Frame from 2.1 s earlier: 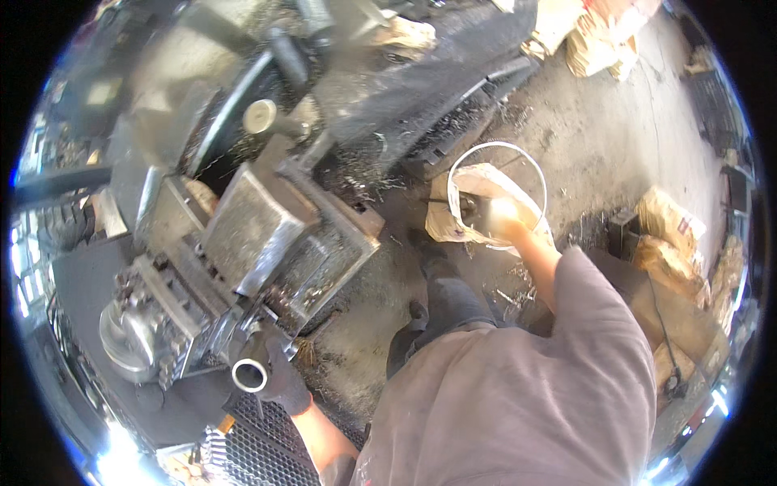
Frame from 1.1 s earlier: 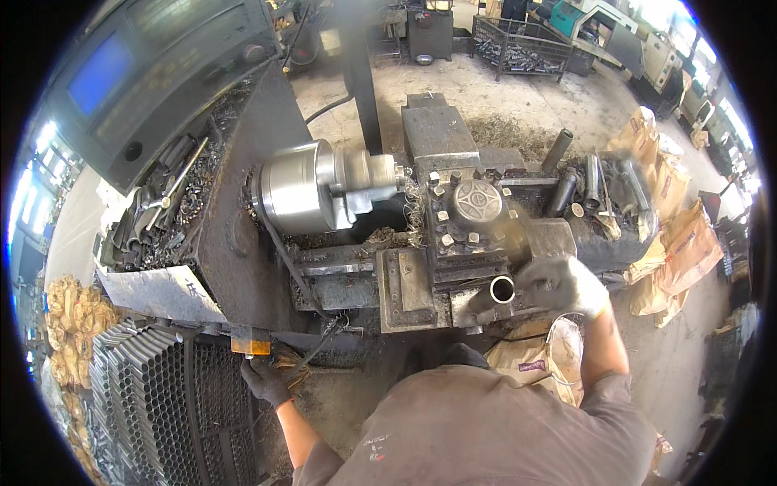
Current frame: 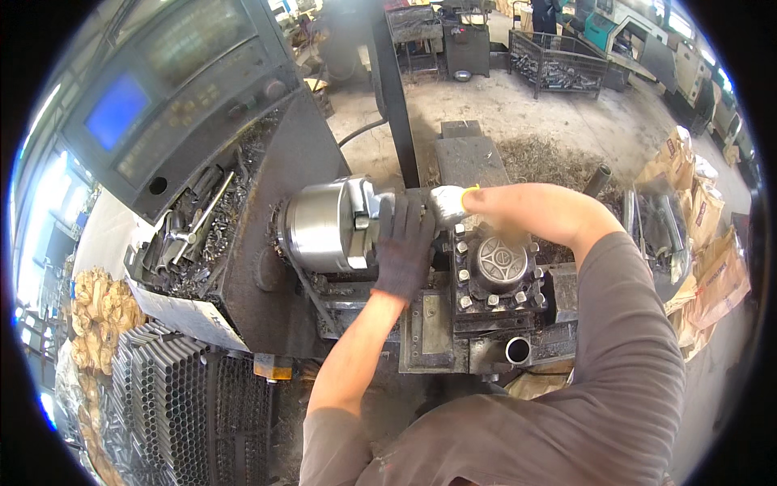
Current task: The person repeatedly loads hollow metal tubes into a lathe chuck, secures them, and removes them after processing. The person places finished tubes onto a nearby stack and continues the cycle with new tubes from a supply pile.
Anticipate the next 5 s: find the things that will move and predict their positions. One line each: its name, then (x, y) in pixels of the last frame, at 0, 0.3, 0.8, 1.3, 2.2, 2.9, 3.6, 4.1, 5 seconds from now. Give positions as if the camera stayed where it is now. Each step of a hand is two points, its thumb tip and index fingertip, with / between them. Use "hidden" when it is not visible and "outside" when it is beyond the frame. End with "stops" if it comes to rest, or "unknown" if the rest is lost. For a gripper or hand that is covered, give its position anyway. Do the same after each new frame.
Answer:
hollow metal tube: (505, 352) (505, 352) (505, 352) (505, 352) (459, 192) (415, 210) (424, 213) (424, 213) hidden
hollow metal tube: (431, 209) (443, 219) (637, 290) hidden hidden hidden hidden hidden hidden
left hand: (435, 243)/(429, 211) (434, 229)/(428, 196) (415, 312)/(409, 296) (401, 319)/(391, 296) (285, 379)/(295, 378) (264, 377)/(275, 377) (259, 350)/(241, 344) (264, 133)/(237, 108) outside
right hand: (433, 232)/(447, 221) (465, 218)/(468, 214) (628, 312)/(632, 299) (589, 392)/(586, 396) (500, 191)/(501, 188) (424, 210)/(425, 212) (538, 159)/(537, 147) (541, 263)/(526, 240) (375, 441)/(376, 440)

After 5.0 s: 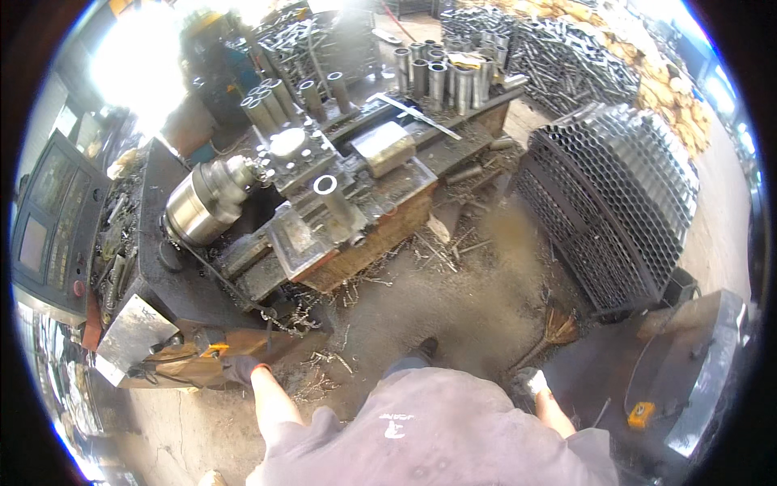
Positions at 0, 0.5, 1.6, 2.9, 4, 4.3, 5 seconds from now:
hollow metal tube: (256, 169) (256, 169) (256, 169) (256, 169) (271, 166) (287, 172) (287, 139)
left hand: (226, 357)/(227, 362) (233, 321)/(221, 322) (372, 384)/(374, 389) (294, 310)/(294, 307) (265, 170)/(253, 155) (258, 170)/(250, 161) (213, 137)/(201, 117)
right hand: (516, 379)/(513, 377) (509, 322)/(513, 322) (312, 120)/(298, 92) (264, 159)/(267, 154) (275, 172)/(276, 177) (311, 159)/(303, 169) (333, 175)/(314, 173)

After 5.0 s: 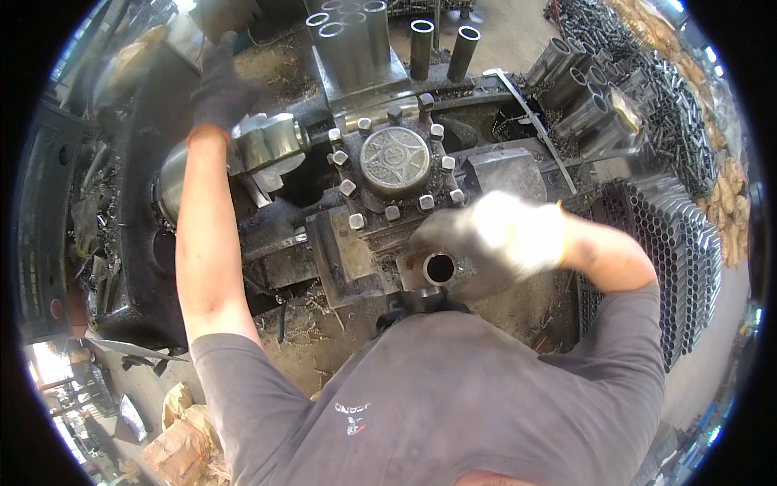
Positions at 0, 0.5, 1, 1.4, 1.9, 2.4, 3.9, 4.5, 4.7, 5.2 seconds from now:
hollow metal tube: (376, 114) (376, 114) (376, 114) (376, 114) (377, 109) (524, 45) outside outside outside outside
hollow metal tube: (435, 269) (326, 114) (348, 129) (315, 129) (326, 126) hidden hidden hidden hidden hidden
left hand: (246, 68)/(230, 31) (277, 287)/(267, 254) (274, 349)/(268, 345) (225, 370)/(240, 364) (221, 368)/(228, 363) (78, 262)/(55, 258) outside/(392, 477) (527, 404)/(528, 402) (558, 411)/(563, 402) (574, 446)/(581, 436)
right hand: (458, 259)/(428, 236) (393, 110)/(375, 88) (382, 131)/(380, 120) (322, 143)/(312, 125) (410, 111)/(412, 104) (506, 56)/(508, 38) outside outside outside outside

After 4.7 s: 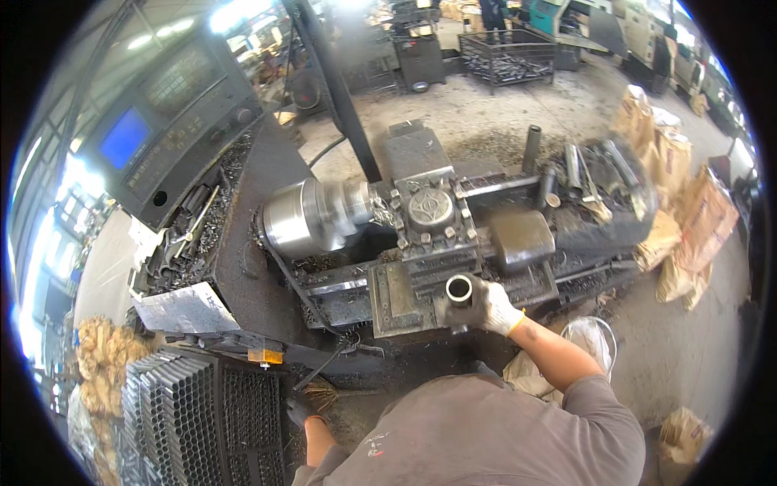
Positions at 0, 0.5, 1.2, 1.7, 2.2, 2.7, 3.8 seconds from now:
hollow metal tube: (373, 200) (373, 200) (373, 200) (373, 200) (386, 199) (455, 152) hidden
left hand: (301, 395)/(295, 397) (271, 369)/(265, 371) (351, 434)/(345, 433) (360, 407)/(359, 409) (372, 300)/(366, 289) (348, 371)/(345, 368) (372, 379)/(371, 377)
right hand: (450, 309)/(454, 282) (427, 209)/(416, 199) (397, 152)/(394, 160) (430, 198)/(426, 200) (401, 208)/(402, 210) (460, 170)/(453, 153) (497, 320)/(486, 274)

